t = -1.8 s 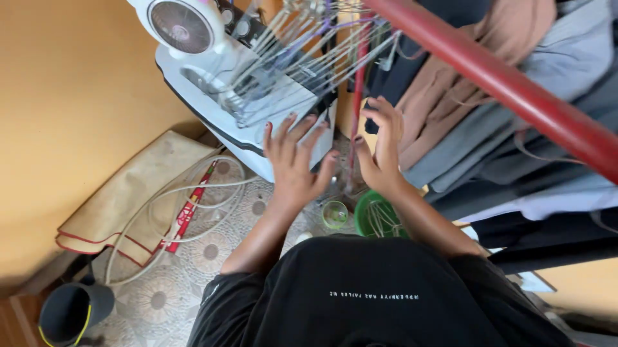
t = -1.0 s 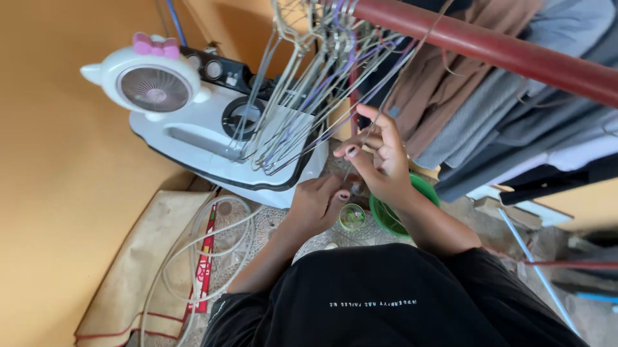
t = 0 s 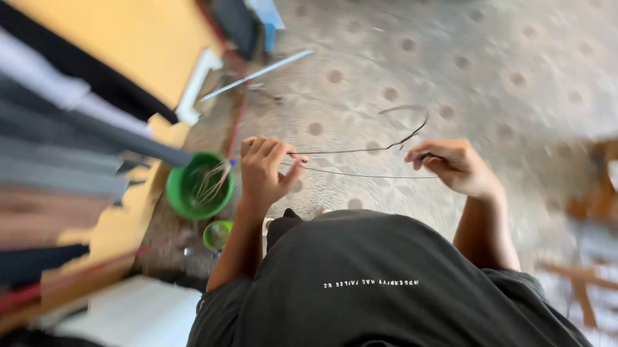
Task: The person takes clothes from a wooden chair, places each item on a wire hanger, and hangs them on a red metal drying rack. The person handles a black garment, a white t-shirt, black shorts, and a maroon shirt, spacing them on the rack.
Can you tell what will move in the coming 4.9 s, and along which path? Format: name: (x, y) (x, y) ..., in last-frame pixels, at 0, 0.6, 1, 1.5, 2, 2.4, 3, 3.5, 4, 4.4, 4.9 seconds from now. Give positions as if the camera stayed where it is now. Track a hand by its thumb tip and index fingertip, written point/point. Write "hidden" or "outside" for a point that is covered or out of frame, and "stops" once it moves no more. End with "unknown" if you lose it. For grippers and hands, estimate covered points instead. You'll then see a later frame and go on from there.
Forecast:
dark wire hanger: (384, 152) (592, 325) outside outside outside outside outside outside outside outside outside
left hand: (306, 159)/(294, 160) (529, 236)/(509, 231) (607, 270)/(591, 261) outside outside outside outside outside outside outside outside
right hand: (424, 159)/(411, 161) outside/(612, 342) outside outside outside outside outside outside outside outside outside

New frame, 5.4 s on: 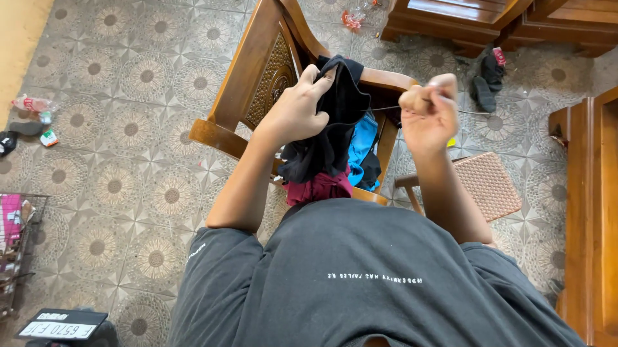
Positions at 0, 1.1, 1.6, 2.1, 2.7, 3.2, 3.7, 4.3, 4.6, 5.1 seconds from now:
dark wire hanger: (398, 108) (352, 117) (390, 166) outside outside outside outside outside outside outside
black t-shirt: (330, 123) (345, 149) (368, 183) outside outside outside outside outside outside hidden
left hand: (321, 114)/(334, 77) (306, 134)/(315, 104) (325, 130)/(330, 128) (423, 335)/(439, 326) outside outside outside outside outside outside
right hand: (433, 95)/(430, 96) (354, 116)/(347, 110) (459, 236)/(453, 222) outside outside outside outside outside outside outside

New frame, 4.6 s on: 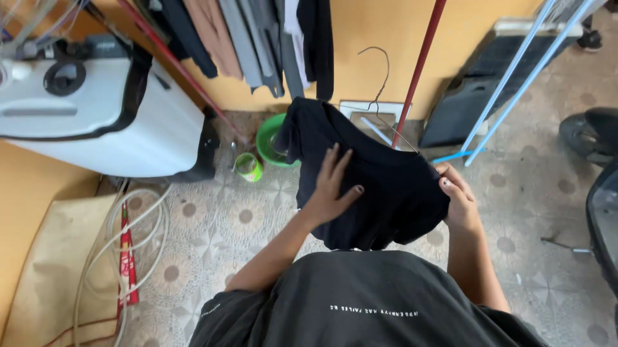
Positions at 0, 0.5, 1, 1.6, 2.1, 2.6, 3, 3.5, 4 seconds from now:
dark wire hanger: (375, 111) (413, 48) outside outside outside hidden hidden hidden hidden
black t-shirt: (367, 183) (445, 82) outside outside outside (303, 113) stops
left hand: (360, 186)/(351, 152) (422, 166)/(416, 124) (432, 109)/(425, 72) (426, 50)/(397, 15) (399, 27)/outside (357, 79)/(334, 52) (300, 96)/(267, 76) (172, 103)/(137, 91) (133, 94)/(114, 86)
right hand: (441, 179)/(430, 177) (441, 134)/(434, 126) (411, 64)/(404, 57) (399, 23)/(391, 27) outside (339, 76)/(348, 42) (285, 97)/(273, 57) (202, 103)/(185, 74) (156, 83)/(140, 50)

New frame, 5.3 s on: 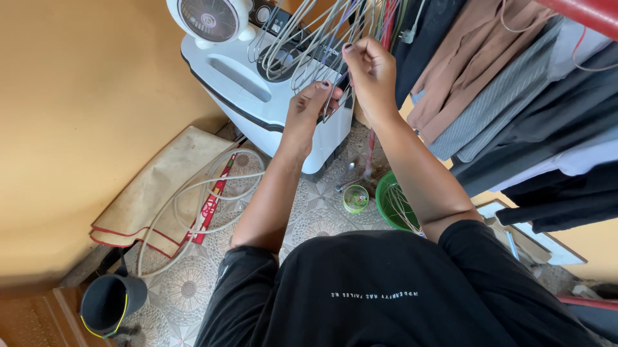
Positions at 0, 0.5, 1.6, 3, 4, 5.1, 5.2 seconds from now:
white wire hanger: (346, 63) (358, 67) (339, 161) outside outside outside outside
left hand: (328, 85)/(336, 93) (317, 81)/(318, 92) (284, 163)/(283, 145) outside outside outside outside
right hand: (346, 46)/(352, 65) (356, 53)/(354, 51) (382, 180)/(372, 181) outside outside outside outside

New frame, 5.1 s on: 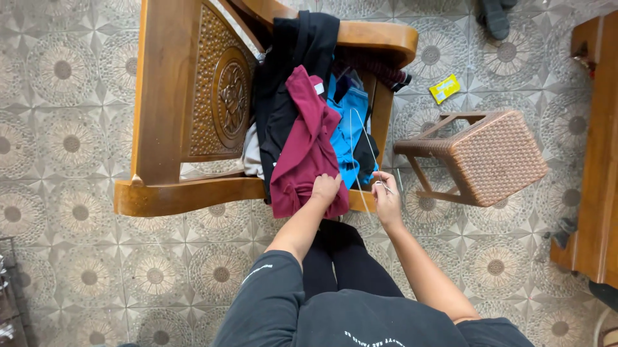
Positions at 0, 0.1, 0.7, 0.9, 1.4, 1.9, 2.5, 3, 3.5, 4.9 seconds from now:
white wire hanger: (369, 164) (373, 165) (381, 142) (418, 127) (418, 132) (594, 252) outside (432, 248) (441, 318) outside
maroon shirt: (307, 154) (306, 156) (350, 170) (362, 180) (325, 230) (334, 233) (299, 250) (324, 242) (373, 271) (417, 343)
left hand: (333, 184)/(339, 174) (333, 189)/(337, 185) (338, 170)/(342, 165) (341, 217)/(348, 218) outside/(288, 333) (247, 301)/(229, 293) (307, 280)/(289, 261) (281, 322)/(277, 323) (310, 312)/(313, 295) outside/(343, 339)
right hand: (378, 183)/(374, 173) (383, 183)/(378, 174) (364, 189)/(390, 167) (389, 180)/(425, 156) (395, 179)/(419, 163) (477, 255)/(531, 260) outside (452, 259)/(433, 253) (439, 297)/(463, 316) outside

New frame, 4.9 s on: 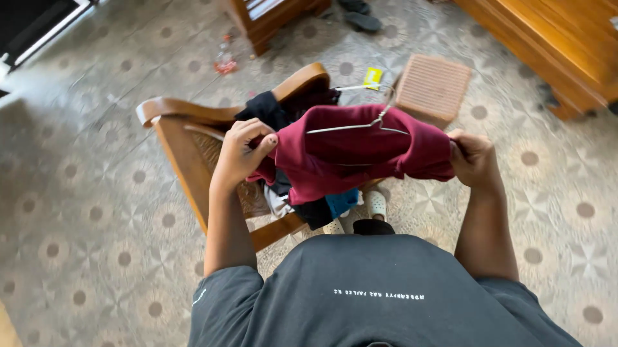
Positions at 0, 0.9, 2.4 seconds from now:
white wire hanger: (375, 127) outside outside
maroon shirt: (352, 154) outside outside
left hand: (278, 135)/(274, 141) outside outside
right hand: (440, 141)/(437, 151) outside outside

